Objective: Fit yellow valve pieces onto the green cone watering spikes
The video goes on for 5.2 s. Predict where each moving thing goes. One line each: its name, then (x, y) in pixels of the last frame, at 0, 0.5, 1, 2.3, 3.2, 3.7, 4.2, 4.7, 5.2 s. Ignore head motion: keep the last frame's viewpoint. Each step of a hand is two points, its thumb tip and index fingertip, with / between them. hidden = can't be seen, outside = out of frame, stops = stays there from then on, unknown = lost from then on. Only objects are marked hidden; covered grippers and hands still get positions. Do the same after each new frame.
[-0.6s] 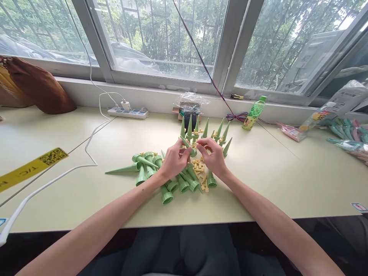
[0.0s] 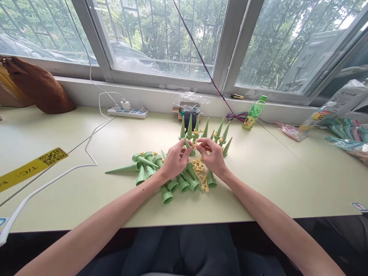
green cone watering spike: (187, 145) (188, 146) (187, 146) (193, 145) (194, 150) (195, 148) (193, 145) (195, 149) (194, 145)
left hand: (195, 149)/(194, 148) (195, 150)/(194, 148) (194, 148)/(193, 147) (191, 145)/(190, 142) (195, 149)/(191, 143) (196, 148)/(190, 141) (189, 138)/(192, 164) (195, 146)/(196, 154) (199, 153)/(193, 155)

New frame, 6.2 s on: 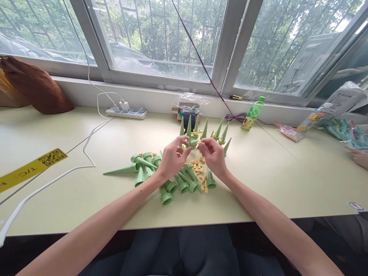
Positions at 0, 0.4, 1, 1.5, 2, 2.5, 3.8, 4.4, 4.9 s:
green cone watering spike: (193, 143) (192, 148) (192, 151) (191, 149) (191, 147) (189, 146) (192, 143) stops
left hand: (193, 148)/(191, 140) (191, 142)/(192, 145) (193, 146)/(190, 143) (192, 148)/(192, 143) (194, 148)/(192, 140) (185, 139)/(190, 163) (195, 155)/(197, 148) (193, 154)/(199, 143) (189, 141)/(191, 148)

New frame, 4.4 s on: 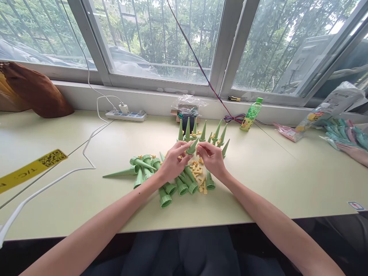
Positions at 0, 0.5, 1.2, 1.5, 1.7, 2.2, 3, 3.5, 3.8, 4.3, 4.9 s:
left hand: (193, 155)/(198, 145) (189, 143)/(190, 149) (193, 146)/(191, 150) (194, 151)/(192, 144) (194, 153)/(193, 144) (189, 145)/(188, 144) (187, 143)/(194, 162) (193, 149)/(192, 155) (195, 153)/(195, 151) (193, 154)/(200, 144) (189, 144)/(190, 148)

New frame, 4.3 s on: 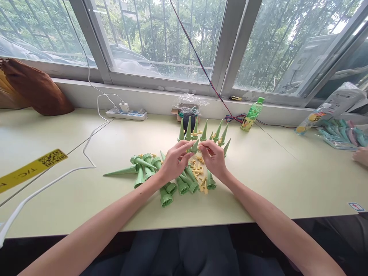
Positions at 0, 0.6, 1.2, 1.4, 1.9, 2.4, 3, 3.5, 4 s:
left hand: (193, 154)/(200, 144) (190, 143)/(190, 147) (192, 146)/(192, 149) (194, 149)/(191, 146) (194, 154)/(194, 147) (195, 152)/(192, 142) (192, 146)/(187, 137) (185, 140)/(194, 161) (192, 146)/(194, 159)

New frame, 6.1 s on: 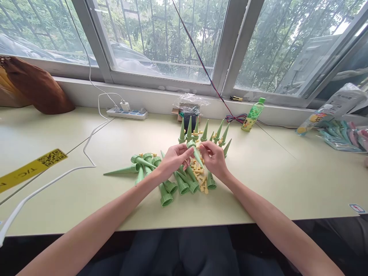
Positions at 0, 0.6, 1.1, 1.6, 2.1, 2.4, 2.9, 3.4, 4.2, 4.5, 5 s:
green cone watering spike: (195, 152) (191, 150) (192, 147) (191, 148) (191, 145) (193, 147) (195, 144) (194, 150) (194, 149) (195, 146) (194, 150)
left hand: (197, 150)/(192, 155) (196, 154)/(193, 148) (197, 154)/(191, 145) (191, 144)/(191, 158) (197, 154)/(191, 155) (194, 155)/(198, 150) (192, 146)/(191, 143) (195, 150)/(191, 154) (192, 152)/(193, 149) (190, 143)/(190, 150) (193, 147)/(190, 159)

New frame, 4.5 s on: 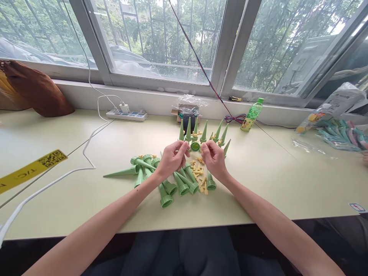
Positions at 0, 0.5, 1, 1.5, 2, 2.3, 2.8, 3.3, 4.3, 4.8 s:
green cone watering spike: (195, 146) (194, 151) (193, 148) (193, 146) (194, 148) (194, 147) (193, 153) (193, 153) (191, 156) (190, 156)
yellow valve piece: (201, 146) (199, 149) (198, 150) (198, 149) (199, 148) (199, 147) (198, 150) (197, 150) (195, 152) (194, 153)
left hand: (190, 144)/(190, 151) (193, 148)/(190, 160) (196, 155)/(193, 157) (196, 156)/(193, 157) (194, 152)/(197, 144) (192, 144)/(194, 143) (195, 150)/(193, 146) (196, 154)/(194, 145) (195, 153)/(196, 146) (194, 152)/(193, 147)
right hand: (203, 145)/(203, 153) (200, 149)/(202, 156) (200, 148)/(203, 156) (199, 148)/(203, 157) (200, 146)/(201, 154) (201, 146)/(202, 153) (199, 148)/(201, 156) (199, 148)/(202, 157) (195, 150)/(198, 162) (196, 150)/(198, 161)

